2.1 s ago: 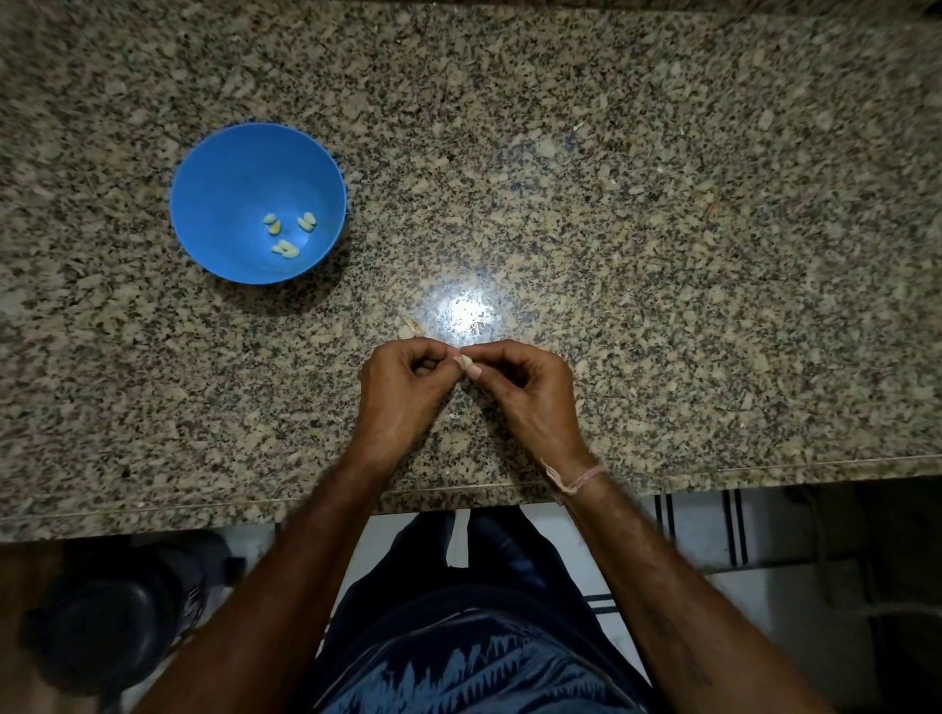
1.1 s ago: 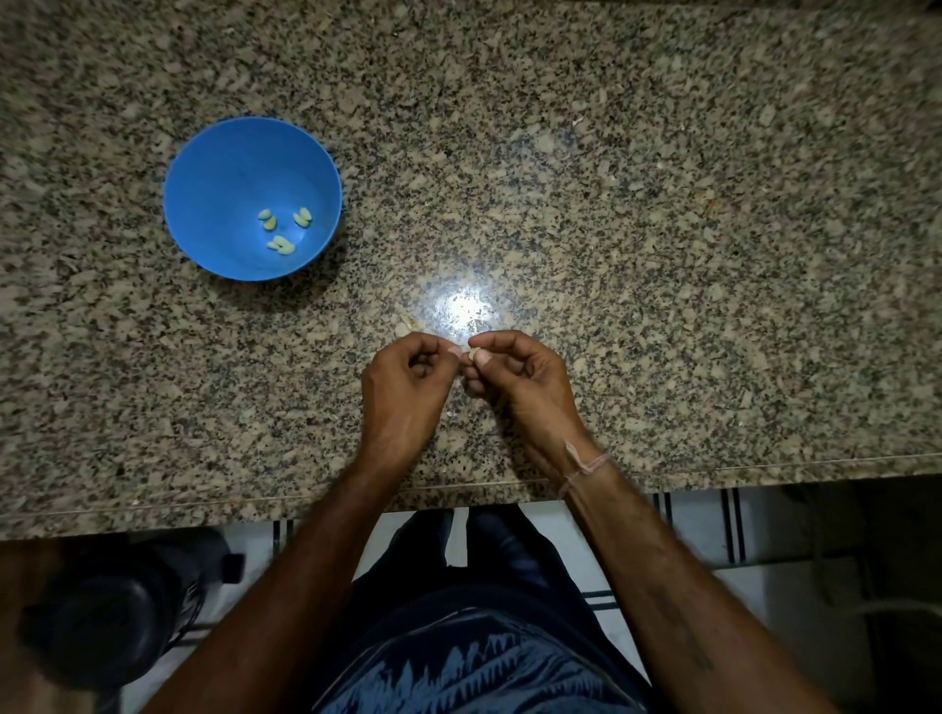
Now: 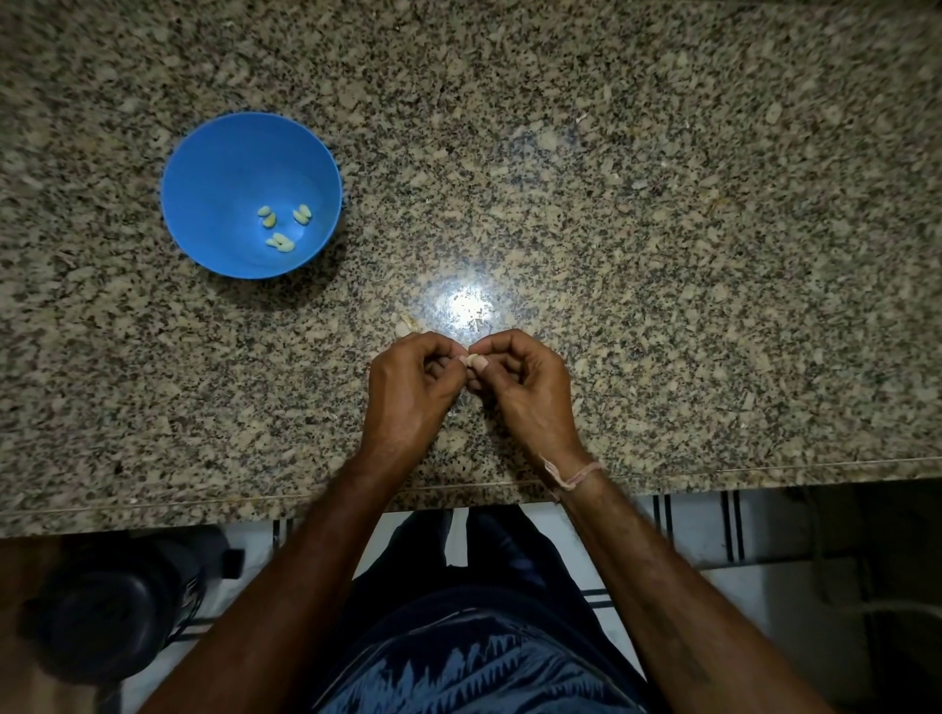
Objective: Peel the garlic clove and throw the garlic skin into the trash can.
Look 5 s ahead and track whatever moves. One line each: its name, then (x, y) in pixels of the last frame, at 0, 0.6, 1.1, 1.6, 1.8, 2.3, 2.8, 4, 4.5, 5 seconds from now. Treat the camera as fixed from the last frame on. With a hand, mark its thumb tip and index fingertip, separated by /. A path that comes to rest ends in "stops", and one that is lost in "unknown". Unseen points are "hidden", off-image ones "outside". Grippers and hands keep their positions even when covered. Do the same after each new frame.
small garlic clove: (473, 361) (472, 359) (470, 356) (468, 356) (468, 355) (474, 351) (468, 356) (485, 342) (481, 342) hidden
left hand: (467, 356)/(464, 358) (462, 352)/(459, 356) (464, 352)/(460, 351) (464, 353)/(458, 356) (460, 356)/(455, 359) (447, 353)/(450, 356) (459, 353)/(458, 351) (453, 357)/(452, 357) (475, 346)/(477, 334) (461, 348)/(460, 322)
right hand: (477, 360)/(474, 355) (475, 365)/(475, 360) (476, 357)/(477, 352) (476, 359)/(478, 354) (476, 361)/(472, 351) (478, 360)/(476, 348) (477, 357)/(474, 348) (486, 348)/(476, 339) (487, 350)/(476, 349) (497, 339)/(481, 359)

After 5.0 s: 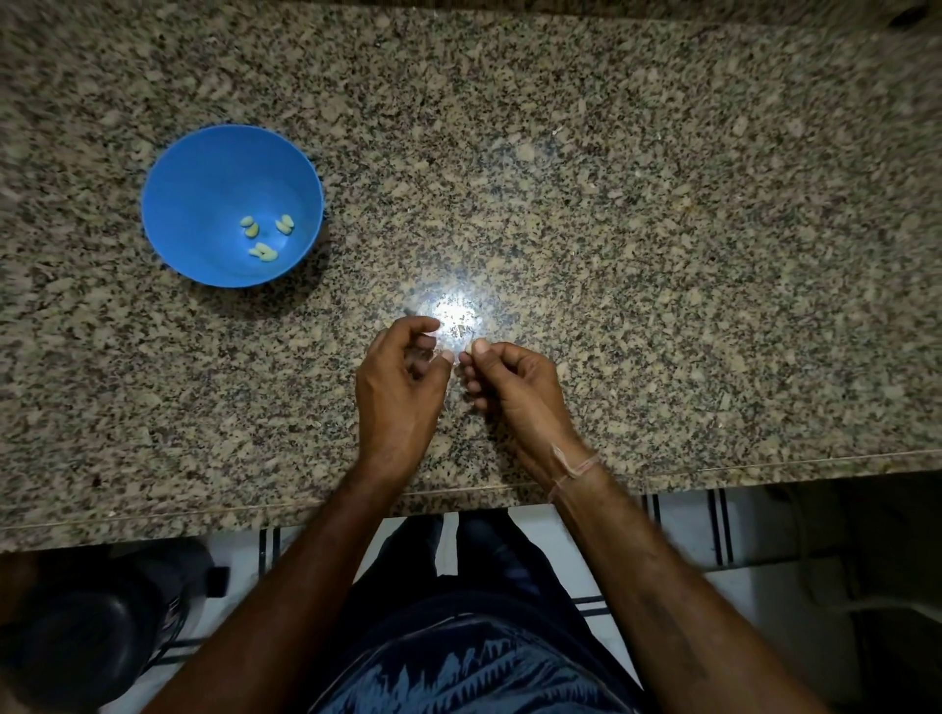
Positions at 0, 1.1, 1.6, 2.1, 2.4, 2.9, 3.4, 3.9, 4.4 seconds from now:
papery garlic skin: hidden hidden hidden hidden hidden (409, 381) (419, 394) (418, 413) (338, 505)
left hand: (443, 353)/(441, 328) (370, 395)/(351, 382) (470, 373)/(444, 337) (460, 360)/(461, 346) (443, 354)/(462, 358) (412, 377)/(408, 377) (424, 392)/(422, 390) (422, 409)/(421, 413) (339, 496)/(340, 505)
right hand: (479, 344)/(464, 364) (494, 397)/(489, 356) (521, 383)/(514, 348) (523, 363)/(515, 330) (506, 340)/(489, 313) (459, 352)/(429, 336) (472, 367)/(446, 346) (484, 369)/(473, 374) (381, 469)/(381, 479)

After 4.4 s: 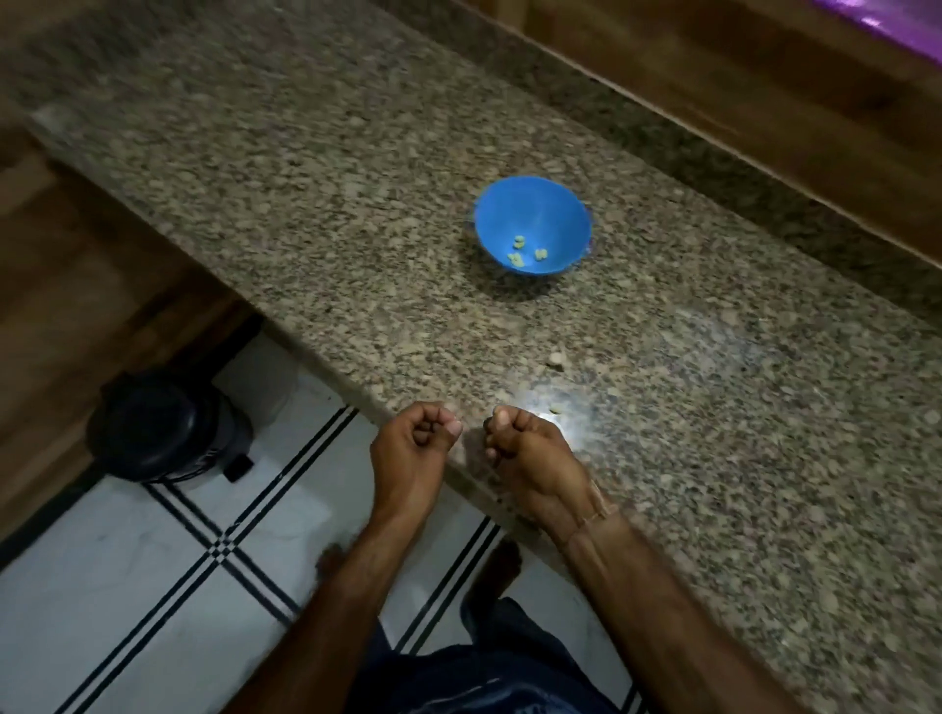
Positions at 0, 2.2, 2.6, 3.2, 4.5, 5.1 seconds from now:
small garlic clove: (553, 409) (553, 409) (553, 409) (553, 409) (553, 409) (526, 265)
left hand: (454, 422)/(453, 426) (121, 441)/(129, 434) (112, 429)/(125, 428) outside (542, 411)/(548, 388) (531, 257)/(526, 253)
right hand: (489, 429)/(494, 428) (134, 414)/(125, 413) (101, 406)/(107, 429) outside (574, 401)/(583, 370) (558, 380)/(605, 337)

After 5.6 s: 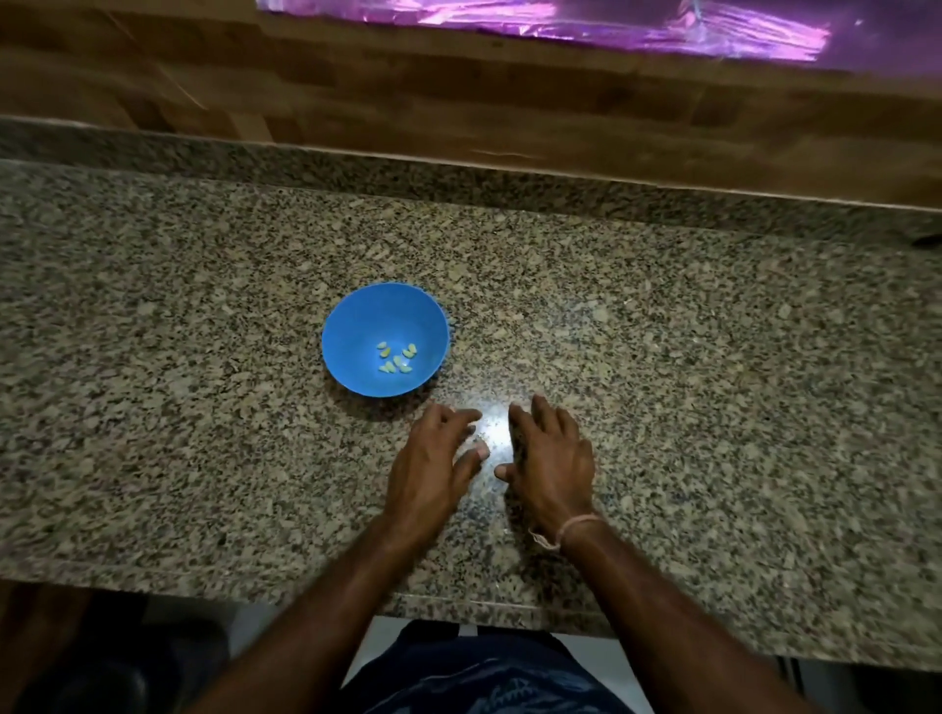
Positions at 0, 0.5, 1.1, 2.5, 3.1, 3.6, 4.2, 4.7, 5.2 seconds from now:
partial garlic bulb: (483, 447) (489, 443) (526, 450) (517, 464) (516, 470) (515, 471) (515, 471) (510, 474) hidden
small garlic clove: hidden hidden hidden hidden hidden hidden hidden (516, 474) (503, 442)
left hand: (484, 446)/(480, 417) (484, 452)/(490, 435) (521, 443)/(525, 430) (512, 461)/(518, 448) (514, 463)/(518, 454) (515, 463)/(518, 458) (513, 463)/(518, 458) (508, 465)/(510, 460) (494, 429)/(488, 431)
right hand: (498, 464)/(517, 401) (508, 463)/(501, 430) (532, 457)/(535, 444) (526, 467)/(521, 462) (522, 469)/(523, 470) (519, 468)/(519, 470) (522, 471)/(522, 469) (516, 470)/(517, 474) (510, 442)/(508, 448)

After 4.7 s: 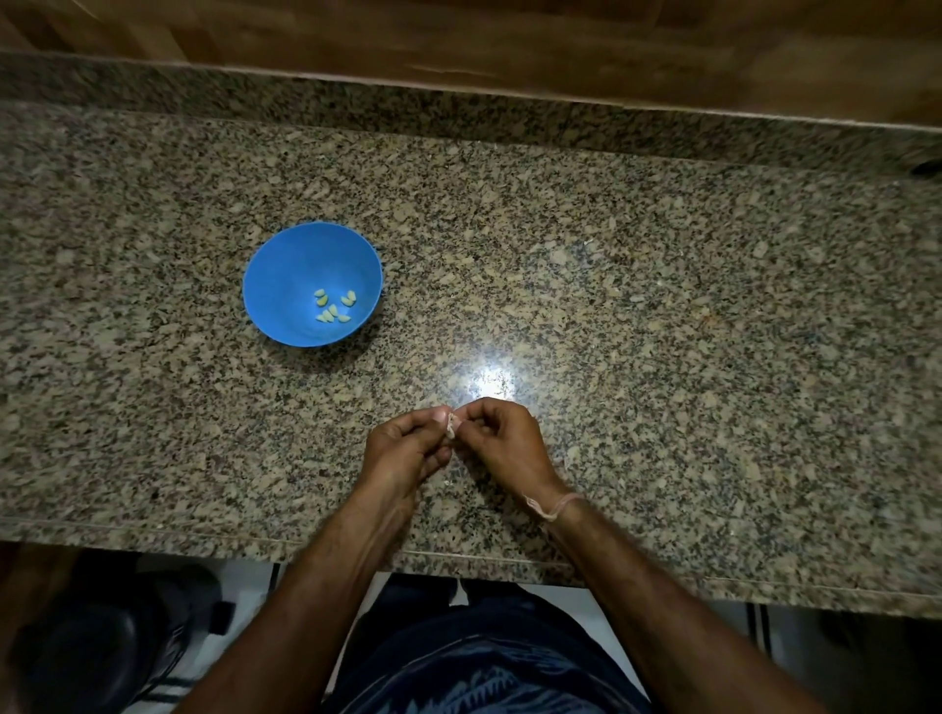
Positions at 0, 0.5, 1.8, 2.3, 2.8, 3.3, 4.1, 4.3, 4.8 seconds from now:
partial garlic bulb: (449, 425) hidden (427, 386) stops
small garlic clove: (455, 425) (443, 392) (449, 455) (440, 464) (444, 472) (455, 468) (450, 452) (452, 454) (467, 447)
left hand: (446, 416)/(450, 412) (434, 379)/(428, 382) (448, 441)/(449, 465) (440, 454)/(436, 457) (441, 467)/(441, 462) (450, 462)/(451, 465) (442, 442)/(437, 459) (443, 456)/(444, 481) (449, 444)/(451, 467)
right hand: (453, 421)/(455, 425) (450, 393)/(447, 399) (450, 462)/(452, 450) (464, 463)/(466, 479) (465, 462)/(470, 480) (458, 470)/(454, 487) (459, 451)/(456, 482) (462, 445)/(465, 475) (478, 447)/(479, 476)

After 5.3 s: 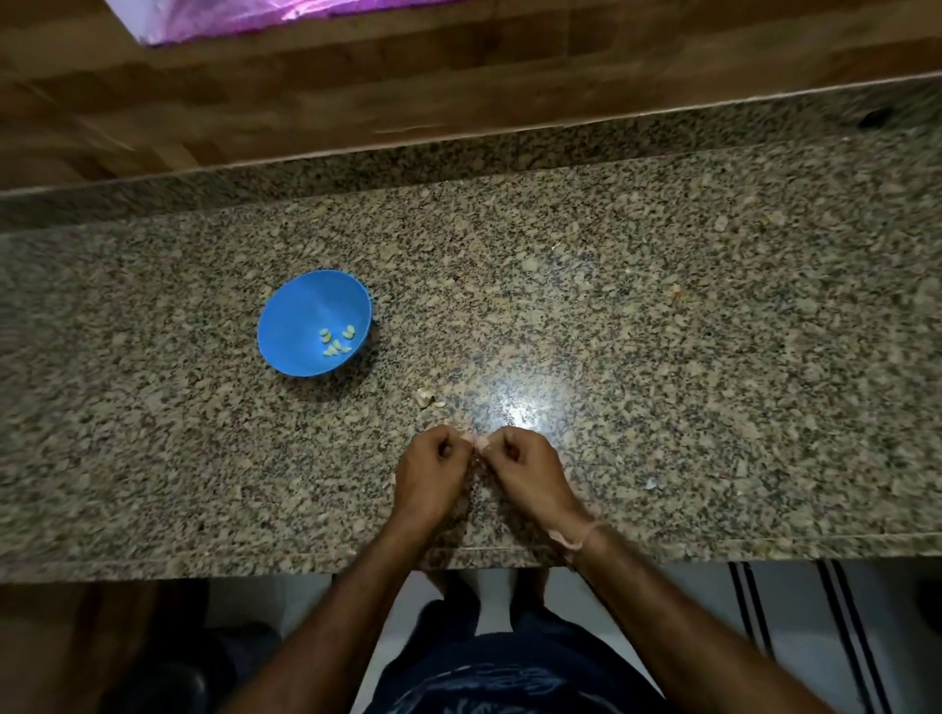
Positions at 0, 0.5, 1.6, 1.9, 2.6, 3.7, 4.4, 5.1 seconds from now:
small garlic clove: (477, 443) (478, 451) (466, 416) (460, 404) (443, 378) (442, 380) (439, 387) (450, 382)
left hand: (469, 433)/(459, 461) (474, 440)/(471, 450) (458, 408)/(455, 435) (450, 395)/(458, 410) (438, 375)/(454, 403) (433, 375)/(445, 391) (421, 367)/(431, 386) (438, 365)/(455, 378)
right hand: (479, 440)/(490, 466) (483, 446)/(485, 452) (473, 415)/(475, 438) (467, 395)/(469, 418) (445, 369)/(458, 395) (455, 371)/(462, 411) (442, 385)/(438, 392) (455, 379)/(456, 386)

